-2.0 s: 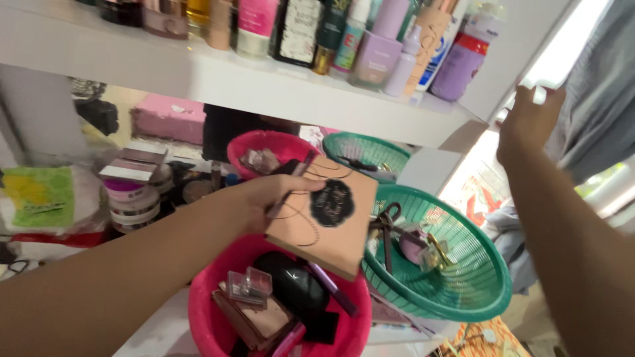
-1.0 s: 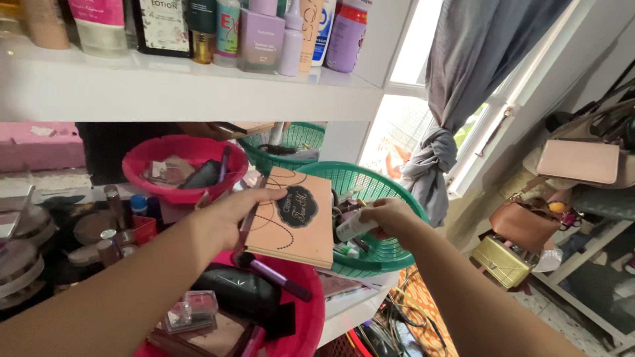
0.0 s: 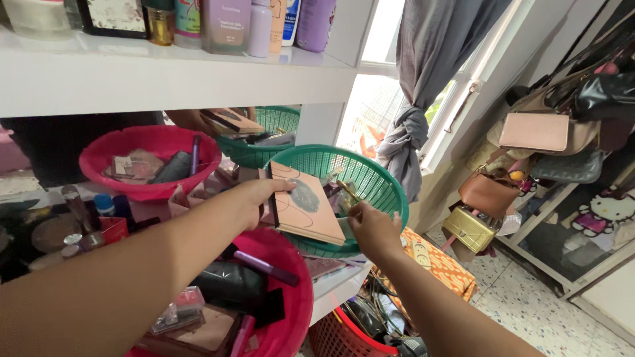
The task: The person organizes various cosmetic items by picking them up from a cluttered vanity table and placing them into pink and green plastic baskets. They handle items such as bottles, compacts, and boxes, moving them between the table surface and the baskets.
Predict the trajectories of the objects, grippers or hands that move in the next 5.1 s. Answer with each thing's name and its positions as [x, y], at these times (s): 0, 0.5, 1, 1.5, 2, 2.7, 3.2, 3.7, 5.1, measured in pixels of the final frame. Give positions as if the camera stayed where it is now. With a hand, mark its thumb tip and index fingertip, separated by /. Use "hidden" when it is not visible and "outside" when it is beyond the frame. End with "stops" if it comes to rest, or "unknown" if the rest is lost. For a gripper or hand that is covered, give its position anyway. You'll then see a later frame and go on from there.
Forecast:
peach makeup palette with black label: [306, 203] [304, 207] [303, 207] [300, 214] [333, 182] [345, 197] [338, 206] [340, 218] [340, 218]
pink marbled makeup palette: [266, 196] [264, 190] [264, 189] [262, 202] [296, 179] [270, 176] [292, 204] [284, 212] [284, 212]
left hand: [292, 186]/[292, 188] [292, 189]/[293, 193] [292, 190]/[292, 194] [291, 196]/[293, 201] [313, 153]/[314, 168] [256, 156]/[252, 163] [288, 167]/[266, 169] [326, 160]/[299, 118] outside
right hand: [351, 217]/[351, 214] [351, 220]/[347, 223] [352, 222]/[346, 225] [349, 230]/[346, 229] [348, 180]/[332, 185] [352, 186]/[340, 194] [336, 211]/[361, 199] [341, 179]/[362, 152] outside

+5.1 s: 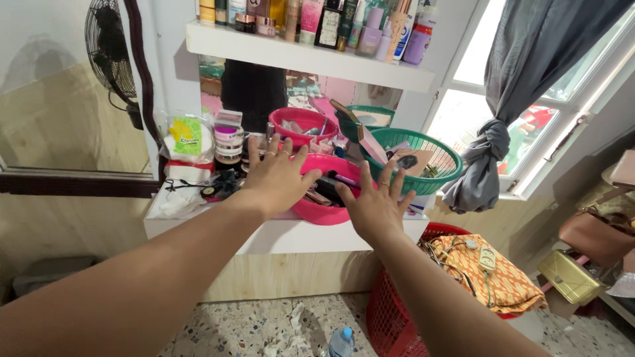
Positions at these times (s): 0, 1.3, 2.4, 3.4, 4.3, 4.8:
peach makeup palette with black label: [409, 163] [411, 158] [408, 119] stops
pink marbled makeup palette: [371, 145] [379, 155] [359, 128] [376, 159] [375, 151] [378, 148]
cream SK-II tube: hidden hidden hidden [418, 40] [411, 28] [410, 32]
left hand: [318, 173]/[304, 143] [373, 149]/[365, 128] [355, 114]/[352, 116] [373, 147]/[368, 148] [374, 125]/[367, 120] [371, 126]/[365, 127]
right hand: [338, 187]/[367, 162] [413, 171]/[428, 166] [375, 169]/[368, 160] [411, 45]/[418, 40] [407, 46]/[414, 39] [406, 48]/[415, 39]

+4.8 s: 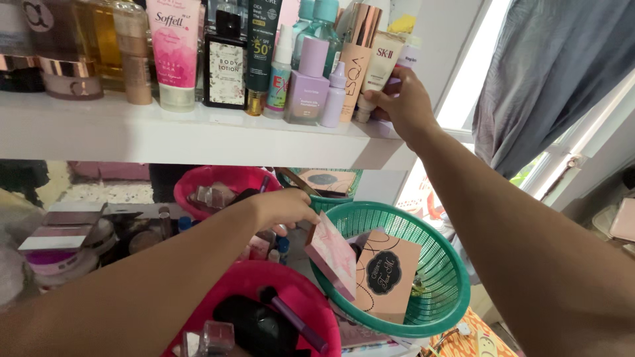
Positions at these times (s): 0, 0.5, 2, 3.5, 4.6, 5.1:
peach makeup palette with black label: [385, 275] [385, 275] [202, 321] [336, 248] [394, 236] [378, 256]
pink marbled makeup palette: [332, 255] [322, 240] [329, 292] [373, 251] [341, 208] [345, 219]
cream SK-II tube: [378, 73] [386, 124] stops
left hand: [318, 221]/[310, 211] [315, 222]/[312, 221] [223, 260]/[239, 258] [329, 222]/[332, 225] [326, 228]/[329, 223] [355, 235]/[342, 221]
right hand: [369, 92]/[383, 75] [408, 229]/[431, 226] [363, 306]/[354, 294] [401, 239]/[382, 250] [398, 243]/[395, 243] [379, 260]/[378, 273]

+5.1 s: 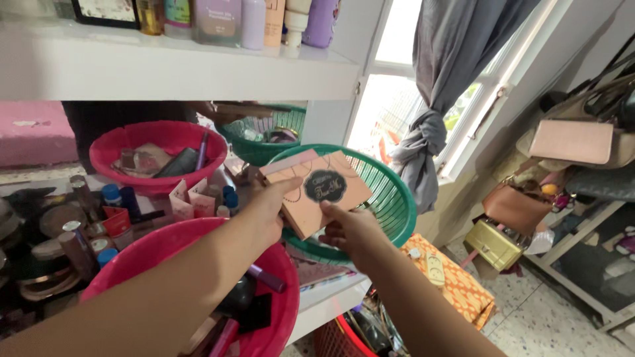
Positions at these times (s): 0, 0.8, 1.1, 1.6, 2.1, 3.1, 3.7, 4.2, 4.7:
peach makeup palette with black label: [321, 191] [318, 198] [320, 197] [275, 182] [56, 341] hidden hidden hidden hidden
pink marbled makeup palette: [288, 165] [287, 170] [290, 169] [226, 161] outside hidden hidden hidden hidden
left hand: [299, 179]/[286, 167] [296, 184]/[290, 176] [299, 182]/[292, 173] [242, 176]/[242, 166] outside unknown
right hand: [326, 202]/[328, 217] [328, 209]/[323, 218] [329, 209]/[325, 216] [290, 192]/[286, 195] [138, 297]/[134, 288] unknown

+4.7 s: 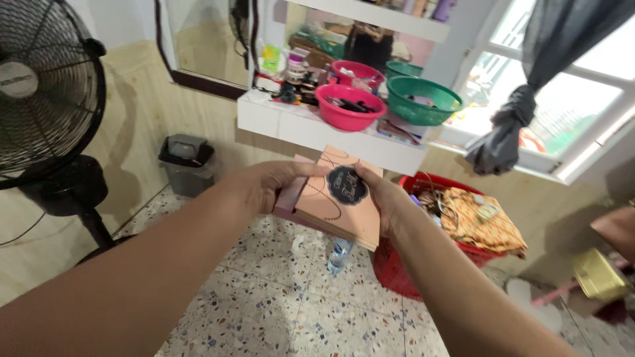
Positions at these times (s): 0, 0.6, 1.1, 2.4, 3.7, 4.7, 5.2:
peach makeup palette with black label: [341, 195] [307, 114] [317, 100] [334, 98] [368, 98] [362, 96] [362, 92]
pink marbled makeup palette: [292, 193] [275, 107] [293, 92] [322, 109] [359, 108] [355, 106] [353, 102]
lilac false eyelash case: [417, 120] [417, 120] [417, 120] [417, 120] [408, 121] [362, 92] [361, 87]
left hand: [323, 164]/[335, 179] [297, 98]/[304, 110] [310, 80]/[315, 90] [324, 80]/[327, 85] [359, 85]/[363, 93] [354, 79]/[357, 89] [351, 75]/[354, 85]
right hand: [358, 162]/[340, 171] [321, 112]/[319, 120] [332, 95]/[326, 100] [360, 101]/[357, 106] [411, 125]/[407, 118] [402, 104]/[402, 109] [398, 118]/[402, 118]

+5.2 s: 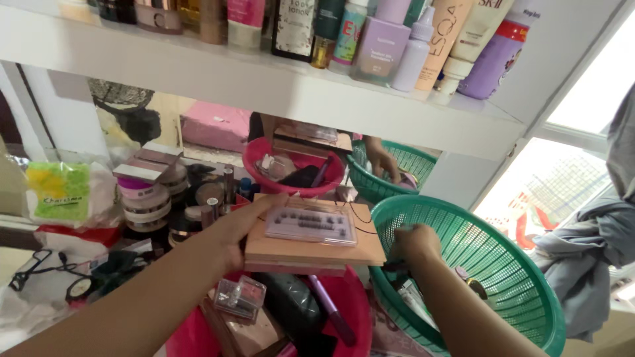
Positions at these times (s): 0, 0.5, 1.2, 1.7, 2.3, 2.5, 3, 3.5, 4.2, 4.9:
peach makeup palette with black label: [315, 235] [285, 232] [226, 264] [230, 263] [214, 271] [221, 267] [233, 264] [231, 273] [325, 295] [332, 294]
pink marbled makeup palette: [296, 269] [264, 268] hidden hidden hidden hidden hidden hidden [289, 323] [294, 327]
lilac false eyelash case: [311, 224] [284, 225] [223, 262] [223, 267] [210, 277] [218, 275] [228, 270] [228, 276] [320, 290] [326, 291]
beige concealer tube with blue ends: [399, 234] [372, 193] [268, 242] [252, 237] [260, 193] [252, 197] [249, 211] [262, 211] hidden hidden
small white bottle: [415, 299] hidden hidden hidden hidden hidden hidden hidden hidden [437, 281]
left hand: [281, 195]/[293, 210] [254, 194]/[275, 210] [207, 227]/[224, 227] [210, 230]/[223, 228] [203, 235]/[216, 233] [206, 232]/[219, 229] [214, 228]/[224, 227] [216, 232]/[228, 232] [311, 240]/[327, 265] [316, 239]/[330, 265]
right hand: [398, 251]/[402, 241] [382, 182]/[384, 180] [284, 255]/[292, 248] [270, 235]/[283, 223] [278, 186]/[281, 184] [261, 198]/[261, 192] [256, 207]/[254, 202] [269, 210]/[265, 198] [477, 336]/[481, 336] [450, 278]/[459, 278]

